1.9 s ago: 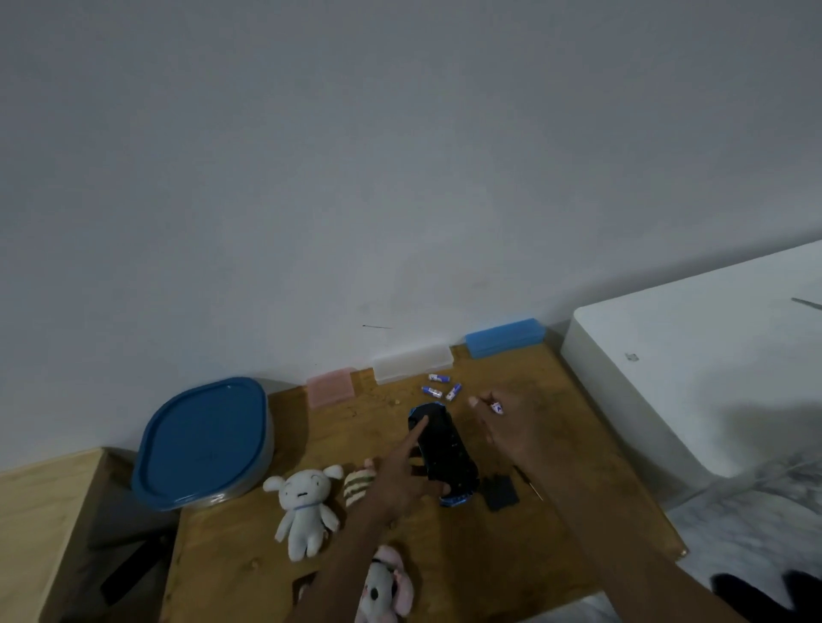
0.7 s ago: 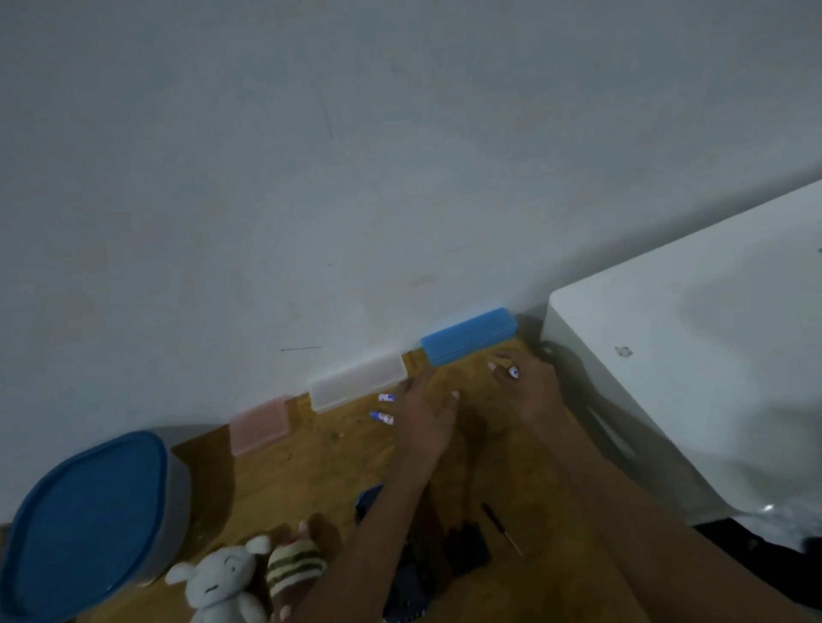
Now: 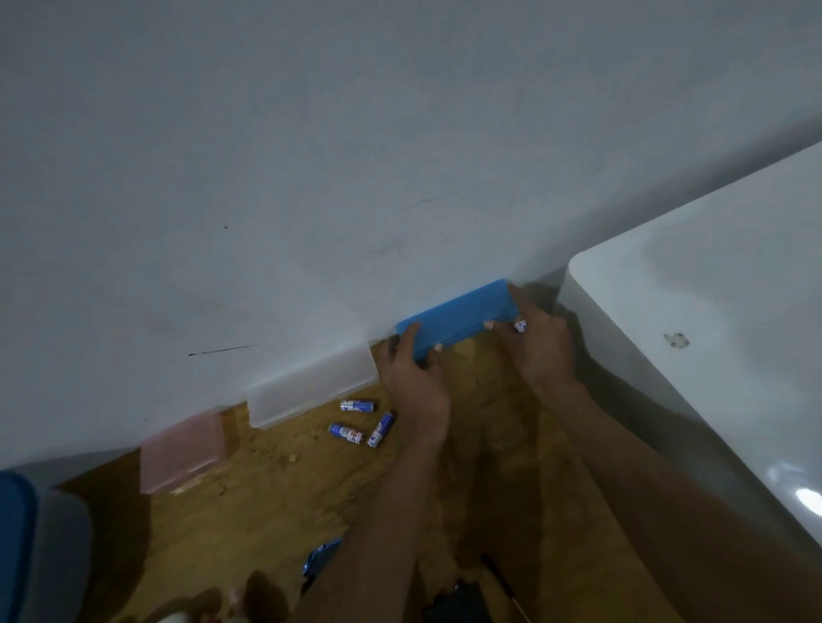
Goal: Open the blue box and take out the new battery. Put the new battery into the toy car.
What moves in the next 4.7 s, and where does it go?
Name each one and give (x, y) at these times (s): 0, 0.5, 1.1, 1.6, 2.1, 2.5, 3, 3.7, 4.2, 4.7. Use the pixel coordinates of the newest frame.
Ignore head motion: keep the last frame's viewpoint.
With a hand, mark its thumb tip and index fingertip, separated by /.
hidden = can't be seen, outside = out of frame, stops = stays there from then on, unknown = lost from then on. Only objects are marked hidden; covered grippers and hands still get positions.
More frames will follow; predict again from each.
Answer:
blue toy car: (322, 563) (322, 563) (322, 563) (322, 563) (322, 563) (322, 563) (322, 563) (322, 563) (322, 563) outside
bunch of old batteries: (520, 326) (515, 300) (487, 308) (465, 314) (463, 318) (464, 322) hidden hidden hidden hidden
blue and white battery: (345, 433) (345, 433) (345, 433) (345, 433) (345, 433) (345, 433) (345, 433) (345, 433) (345, 433) (354, 450)
left hand: (433, 346)/(413, 323) (427, 354)/(391, 312) (427, 353)/(389, 303) (428, 351)/(388, 303) (429, 350)/(389, 302) (424, 353)/(393, 308) (429, 345)/(418, 324) (377, 369)/(372, 345) (331, 549)/(317, 505) outside/(336, 563)
right hand: (493, 318)/(515, 288) (481, 290)/(511, 259) (450, 298)/(468, 302) (440, 306)/(462, 309) (456, 300)/(477, 289) (479, 313)/(490, 294) (482, 318)/(494, 297) (430, 321)/(434, 308) (331, 453)/(335, 415) (342, 451)/(355, 436)

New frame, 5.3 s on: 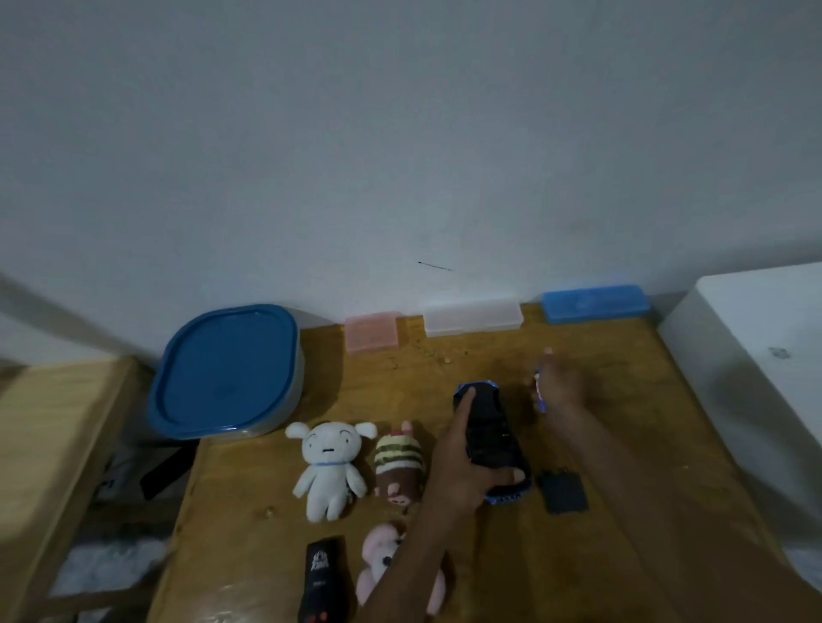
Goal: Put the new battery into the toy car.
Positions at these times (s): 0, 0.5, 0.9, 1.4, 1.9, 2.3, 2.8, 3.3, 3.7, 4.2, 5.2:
blue toy car: (491, 441) (518, 407) (511, 409) (496, 410) (506, 411) (484, 398) (481, 390) (482, 385) (487, 380) (495, 378) (488, 364)
blue and white battery: hidden hidden (529, 309) (503, 326) (534, 322) (563, 322) (547, 344) (528, 349) (529, 344) (536, 324) (507, 340)
blue and white battery: (539, 392) (526, 389) (513, 385) (493, 380) (502, 378) (485, 363) (482, 356) (480, 355) (480, 354) (490, 352) (477, 342)
left hand: (526, 479)/(473, 394) (547, 433)/(492, 342) (543, 431)/(485, 340) (536, 443)/(476, 337) (530, 449)/(479, 344) (511, 435)/(454, 330) (502, 430)/(453, 321) (505, 426)/(460, 321) (513, 422)/(462, 315) (513, 416)/(469, 312) (504, 402)/(462, 302)
right hand: (548, 350)/(530, 375) (556, 279)/(543, 329) (508, 294)/(522, 314) (481, 318)/(498, 332) (514, 309)/(517, 324) (536, 301)/(534, 324) (522, 323)/(527, 352) (492, 349)/(500, 346) (494, 347)/(504, 351) (525, 323)/(529, 348) (495, 343)/(506, 333)

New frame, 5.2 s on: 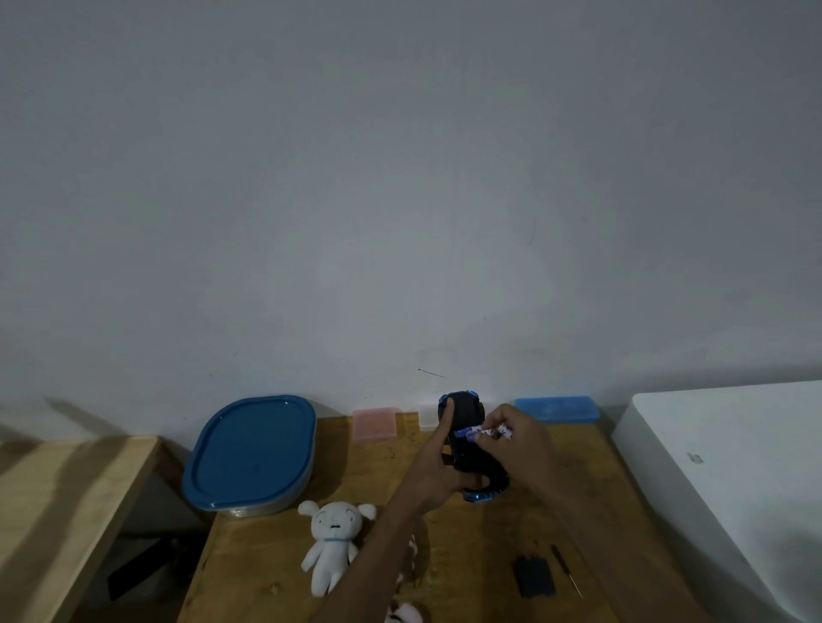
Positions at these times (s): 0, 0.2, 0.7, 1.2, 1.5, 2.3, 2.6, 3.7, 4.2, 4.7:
blue toy car: (471, 447) (470, 446) (470, 455) (475, 458) (481, 456) (466, 440) (466, 441) (477, 429) (484, 455) (482, 462)
blue and white battery: (485, 433) (478, 435) (464, 445) (475, 448) (481, 450) (463, 436) (466, 438) (477, 426) (484, 453) (482, 460)
blue and white battery: (464, 433) (463, 433) (465, 437) (467, 441) (477, 441) (463, 426) (464, 427) (474, 416) (482, 444) (479, 450)
blue and white battery: (505, 432) (497, 432) (498, 430) (499, 428) (500, 427) (480, 435) (474, 445) (481, 436) (487, 463) (485, 470)
left hand: (483, 480)/(453, 402) (480, 482)/(456, 402) (475, 492)/(459, 413) (479, 494)/(463, 415) (487, 494)/(467, 412) (476, 479)/(449, 399) (476, 482)/(449, 402) (489, 470)/(460, 391) (495, 496)/(466, 419) (491, 504)/(463, 426)
right hand: (476, 434)/(484, 427) (475, 437)/(471, 424) (471, 443)/(456, 431) (482, 451)/(470, 444) (501, 426)/(489, 422) (485, 430)/(491, 423) (481, 437)/(491, 436) (543, 435)/(536, 453) (522, 569)/(532, 567) (527, 578)/(529, 567)

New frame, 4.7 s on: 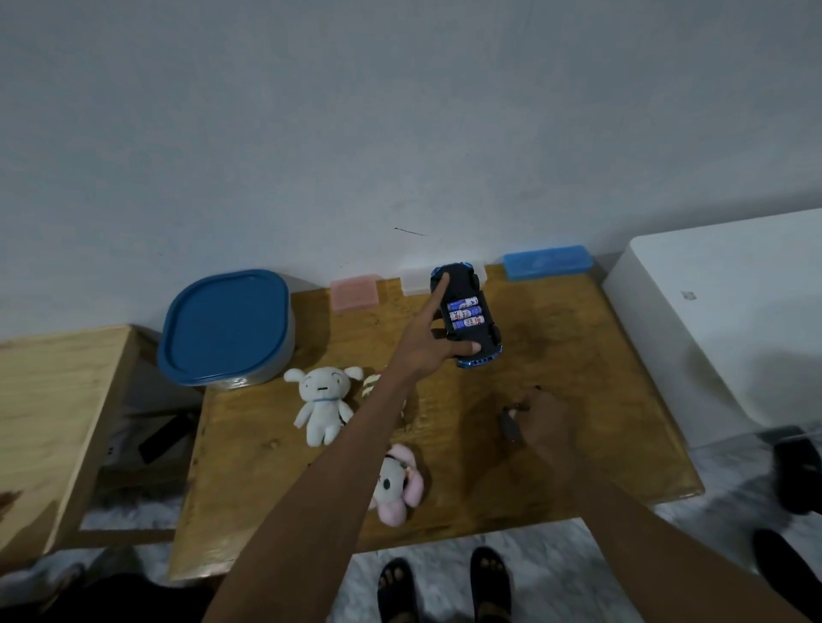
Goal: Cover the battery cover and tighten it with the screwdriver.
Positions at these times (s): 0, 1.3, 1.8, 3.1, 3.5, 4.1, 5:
blue toy car: (465, 315) (450, 312) (455, 312) (482, 330) (479, 338) (473, 318) (458, 322)
black battery cover: (510, 424) (450, 308) (455, 309) (485, 329) (483, 338) (474, 318) (456, 323)
small screwdriver: (549, 406) (549, 406) (549, 406) hidden (543, 395) (502, 275) (478, 281)
left hand: (475, 354)/(444, 280) (450, 355)/(436, 281) (461, 353)/(442, 278) (487, 367)/(477, 313) (484, 376)/(472, 322) (480, 358)/(464, 300) (465, 360)/(449, 302)
right hand: (510, 415)/(513, 406) (459, 288)/(455, 284) (463, 290)/(460, 285) (534, 390)/(546, 394) (546, 403)/(544, 407) (501, 272)/(511, 267) (482, 274)/(490, 268)

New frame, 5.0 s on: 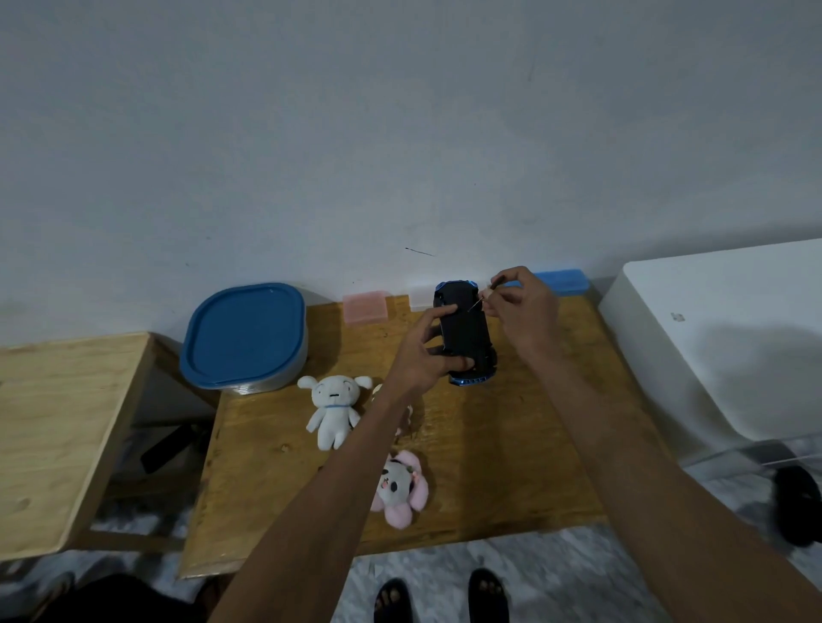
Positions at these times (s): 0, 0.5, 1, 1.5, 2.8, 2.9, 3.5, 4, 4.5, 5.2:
blue toy car: (465, 333) (469, 331) (475, 335) (479, 338) (489, 340) (488, 340) (493, 353) (504, 357) (497, 375) (499, 392)
black battery cover: (465, 331) (469, 330) (475, 332) (479, 336) (488, 335) (487, 332) (499, 344) (517, 355) hidden hidden
small screwdriver: (485, 294) (488, 286) (492, 283) (498, 281) (515, 283) (528, 278) (570, 282) (583, 285) (545, 300) (536, 307)
left hand: (471, 367)/(458, 314) (476, 365)/(460, 311) (482, 366)/(467, 313) (487, 370)/(471, 318) (498, 362)/(481, 313) (499, 354)/(484, 309) (495, 339)/(494, 302) (521, 345)/(513, 312) (518, 363)/(506, 327) (529, 393)/(489, 363)
right hand: (488, 290)/(495, 284) (488, 286)/(495, 266) (486, 282)/(497, 267) (488, 278)/(500, 273) (498, 280)/(520, 282) (512, 272)/(533, 274) (561, 270)/(574, 273) (575, 273)/(587, 276) (544, 294)/(548, 305) (534, 316)/(527, 307)

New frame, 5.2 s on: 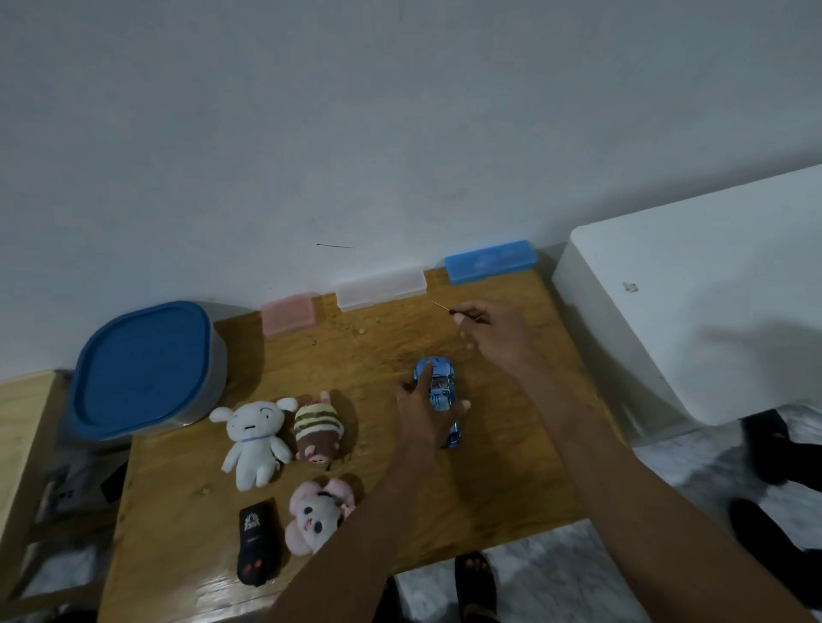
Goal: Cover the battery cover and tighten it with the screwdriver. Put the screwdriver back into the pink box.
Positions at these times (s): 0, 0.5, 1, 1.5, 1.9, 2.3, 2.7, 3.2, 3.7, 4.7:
blue toy car: (438, 398) (421, 375) stops
small screwdriver: (452, 311) (336, 290) (287, 308) (289, 296) (290, 287) (292, 287) (290, 308) (287, 313) (287, 313) hidden
small pink box: (288, 315) (288, 315) (283, 320) (291, 313) (286, 310) (288, 305) (295, 305) (290, 306) (292, 312) (208, 306)
left hand: (468, 399)/(426, 365) (299, 320)/(290, 312) (280, 341)/(269, 313) (280, 333)/(271, 311) (277, 332)/(248, 297) (279, 333)/(249, 290) (284, 333)/(252, 290) (286, 332)/(252, 290) (286, 334)/(261, 296) (183, 305)/(167, 286)
right hand: (459, 317)/(451, 306) (352, 300)/(339, 284) (293, 315)/(294, 311) (300, 323)/(293, 306) (287, 295)/(291, 279) (296, 290)/(302, 282) (299, 309)/(298, 304) (298, 296)/(298, 278) (310, 316)/(303, 309) (210, 297)/(223, 277)

